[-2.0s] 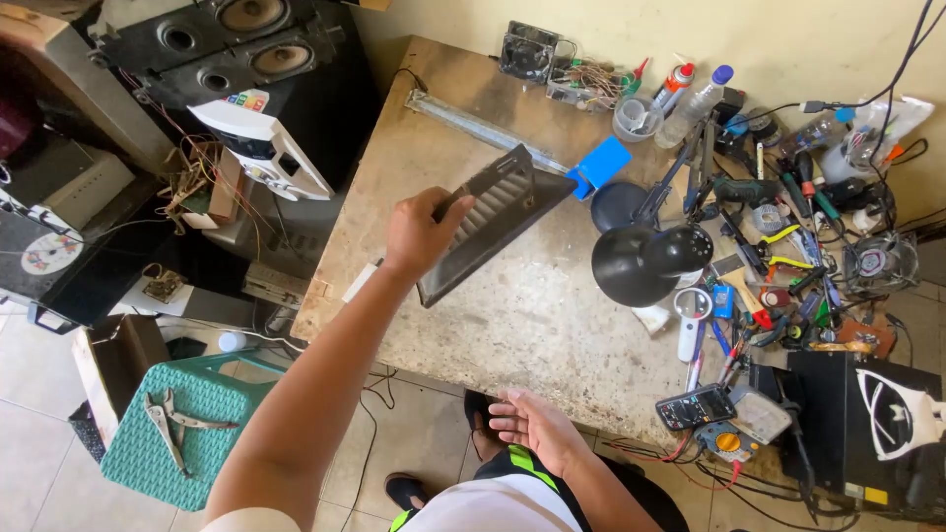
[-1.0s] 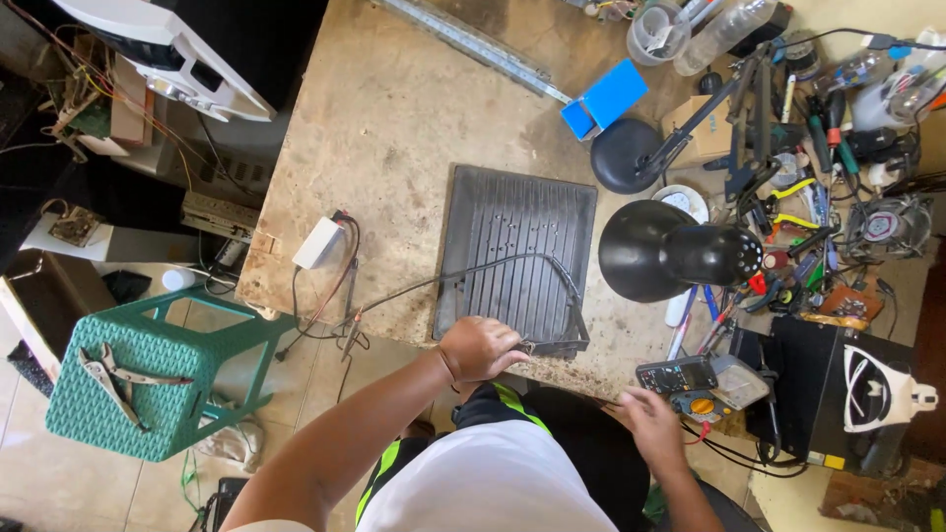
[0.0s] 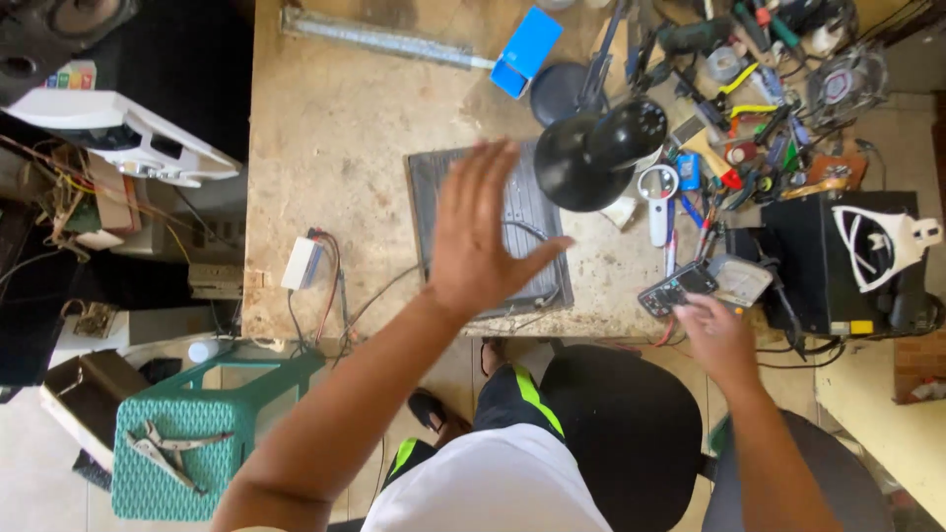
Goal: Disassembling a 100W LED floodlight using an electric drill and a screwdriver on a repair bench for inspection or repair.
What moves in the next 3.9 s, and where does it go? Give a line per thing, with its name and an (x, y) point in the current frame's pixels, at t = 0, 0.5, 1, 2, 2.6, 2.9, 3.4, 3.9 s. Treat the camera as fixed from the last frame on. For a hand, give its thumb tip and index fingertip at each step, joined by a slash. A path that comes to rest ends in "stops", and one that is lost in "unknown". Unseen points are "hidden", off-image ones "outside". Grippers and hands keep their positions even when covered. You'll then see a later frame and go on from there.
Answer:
black desk lamp: (594, 154) (566, 126) (554, 31) outside (531, 44) stops
teal cordless drill: (695, 38) (695, 38) (695, 38) (695, 38) (681, 48) (724, 49) (667, 271) (617, 290)
small cardboard box: (625, 56) (625, 56) (625, 56) (632, 18) (629, 30) stops
white LED tester box with leads: (303, 263) (303, 263) (303, 263) (303, 263) (303, 263) (303, 263) (304, 262) (263, 266)
left hand: (577, 241)/(517, 147) (614, 126)/(600, 53) outside outside (440, 134)/(380, 76) (417, 267)/(385, 256) (328, 276)/(269, 252) (260, 284)/(242, 270)
right hand: (678, 310)/(683, 301) (572, 93)/(590, 86) (559, 44)/(571, 45) (611, 29)/(650, 6) (696, 35)/(667, 26) (766, 38)/(724, 17) (699, 298)/(682, 238) (634, 311)/(631, 264)

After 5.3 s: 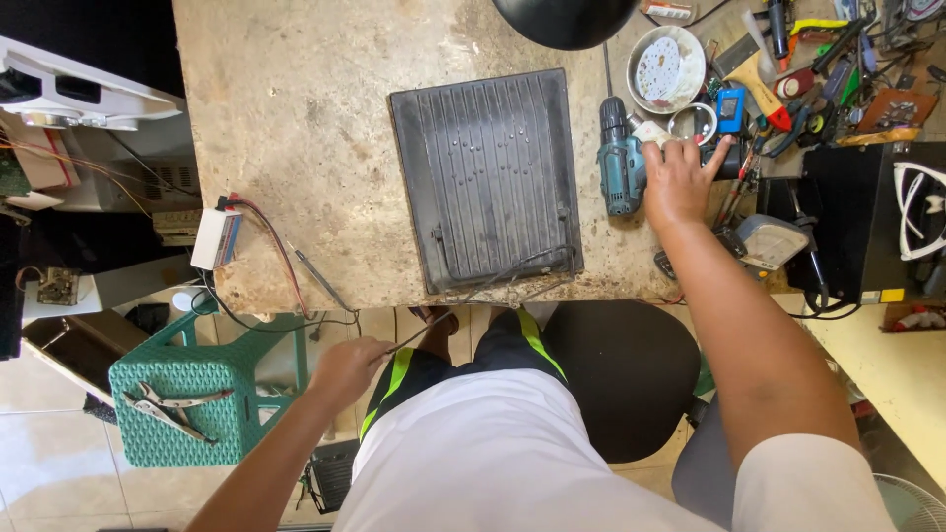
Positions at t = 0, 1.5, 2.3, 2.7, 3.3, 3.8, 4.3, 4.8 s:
black 100W LED floodlight: (485, 180) (516, 178) (387, 161) (320, 181) (424, 186) (411, 188) (422, 186) (425, 184)
teal cordless drill: (627, 166) (619, 176) (598, 224) (572, 241) (645, 280) (642, 361) (635, 375) (599, 353)
left hand: (387, 358)/(394, 348) (480, 290)/(431, 299) (263, 312)/(272, 261) (223, 313)/(277, 292) (361, 295)/(394, 306) (460, 302)/(452, 308) (519, 293)/(503, 274) (517, 294)/(506, 275)
right hand: (655, 160)/(654, 156) (644, 210)/(642, 171) (603, 267)/(617, 222) (575, 293)/(588, 241) (613, 310)/(629, 295) (619, 383)/(623, 389) (611, 401)/(625, 383) (575, 386)/(610, 376)

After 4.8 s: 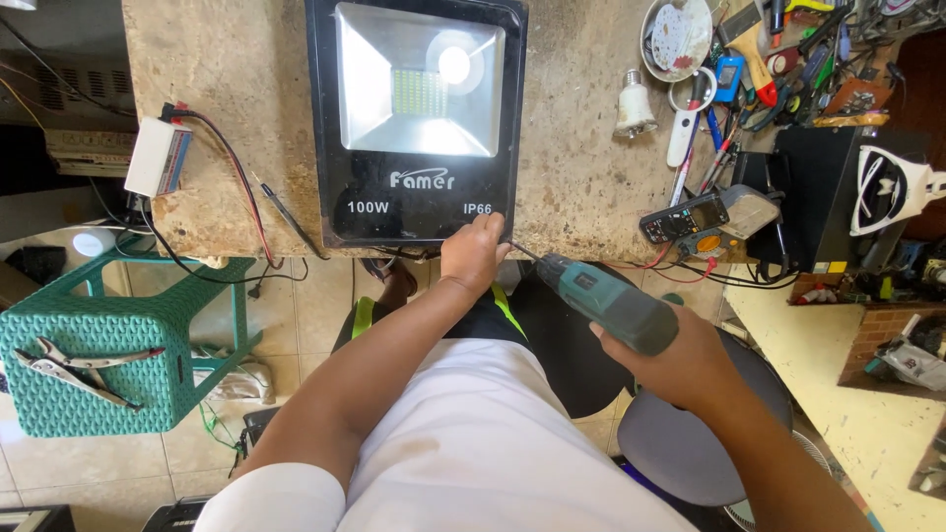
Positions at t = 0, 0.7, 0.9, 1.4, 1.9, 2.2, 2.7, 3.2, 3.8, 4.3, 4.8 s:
teal cordless drill: (613, 306) (630, 292) (632, 293) (700, 298) (769, 265) (725, 267) (516, 286) (419, 297) (392, 306) (375, 293) (415, 209)
left hand: (507, 249)/(498, 228) (512, 243)/(508, 241) (512, 244)/(511, 239) (516, 230)/(508, 235) (584, 120)/(585, 104) (435, 138)/(427, 127) (316, 250)/(308, 225) (328, 256)/(323, 229) (329, 257)/(321, 230) (328, 259)/(324, 229) (330, 246)/(327, 236)
right hand: (593, 338)/(622, 329) (608, 316)/(621, 301) (615, 319)/(618, 297) (675, 328)/(676, 344) (744, 283)/(731, 296) (703, 296)/(706, 290) (501, 325)/(505, 302) (405, 339)/(419, 321) (386, 345)/(395, 319) (370, 328)/(398, 316) (394, 261)/(404, 234)

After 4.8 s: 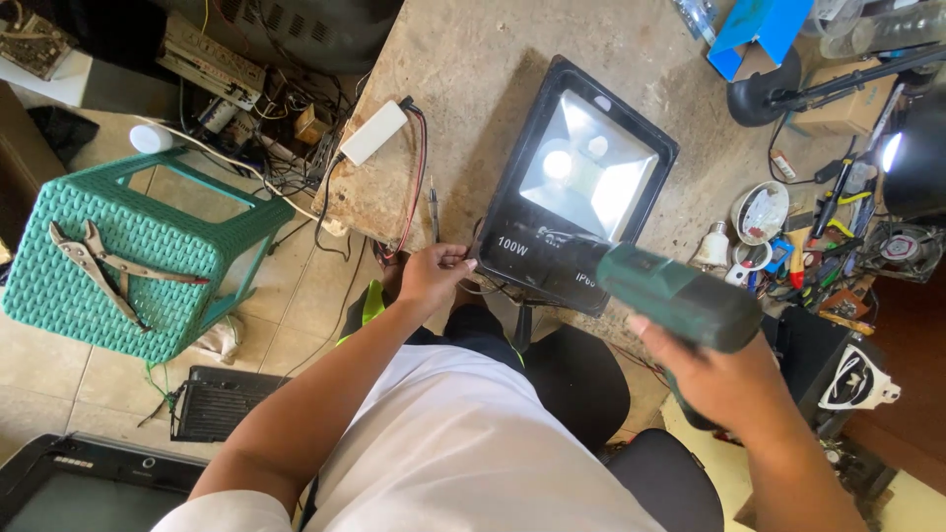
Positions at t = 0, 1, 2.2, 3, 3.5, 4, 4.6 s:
teal cordless drill: (668, 296) (706, 36) (703, 26) outside outside (733, 49) (773, 328)
left hand: (476, 264)/(465, 251) (481, 261)/(473, 228) (513, 175)/(499, 169) (513, 174)/(502, 167) (515, 176)/(502, 170) (514, 174)/(499, 167) (646, 212)/(655, 180)
right hand: (638, 326)/(634, 305) (673, 62)/(670, 99) (674, 51)/(671, 88) (661, 26)/(670, 62) (676, 16)/(681, 50) (698, 69)/(692, 90) (773, 335)/(754, 330)

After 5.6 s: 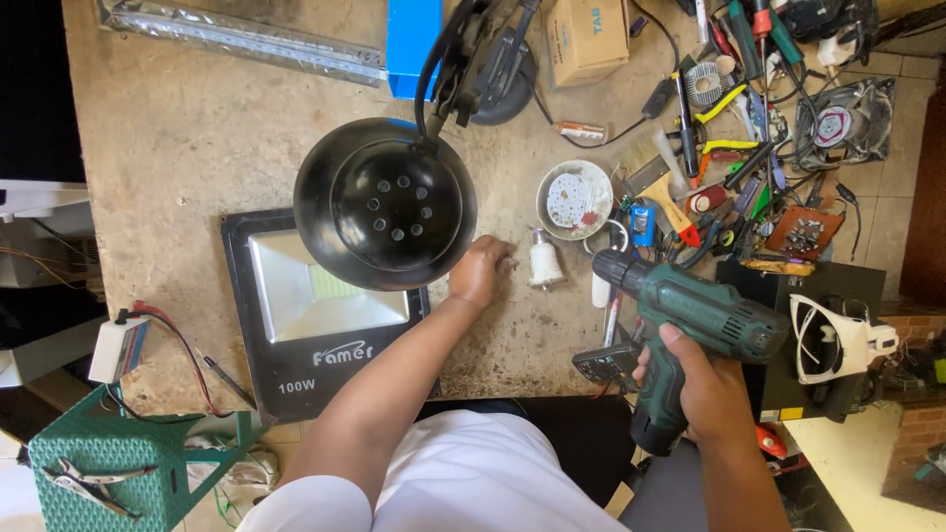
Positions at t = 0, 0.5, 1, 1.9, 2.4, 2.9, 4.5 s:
teal cordless drill: (692, 318) (503, 229) (475, 181) (466, 168) stops
black office chair: (621, 465) (621, 465) (621, 465) (621, 491) (584, 513) (571, 501) hidden
left hand: (509, 262)/(513, 246) (365, 359)/(361, 341) (296, 517)/(293, 503) (245, 443)/(235, 438) (304, 421)/(304, 421) (385, 409)/(383, 404) (292, 431)/(288, 416)
right hand: (667, 330)/(655, 323) (531, 230)/(499, 189) (505, 159)/(465, 156) (731, 523)/outside outside (678, 413)/(682, 409) (608, 352)/(609, 346)

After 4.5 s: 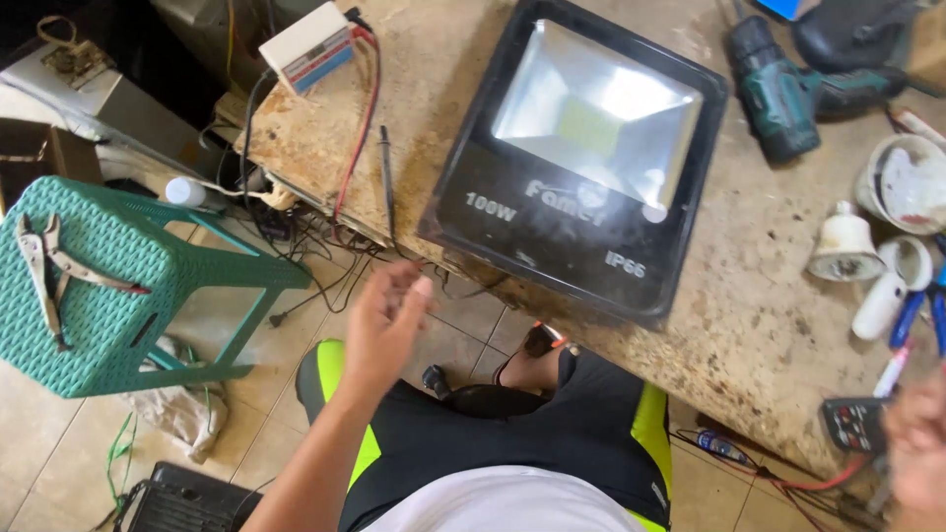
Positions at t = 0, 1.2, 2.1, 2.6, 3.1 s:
black 100W LED floodlight: (576, 160) (666, 170) (634, 153) (635, 163) (627, 158)
red and black screwdriver: hidden outside (805, 334) (886, 349) (887, 397)
left hand: (427, 286)/(421, 272) (646, 335)/(620, 299) (599, 313)/(598, 298) (605, 311)/(596, 315) (590, 305)/(576, 302)
right hand: (929, 401)/(938, 392) outside (785, 336)/(854, 291) (935, 377)/(898, 333) (861, 439)/(917, 427)

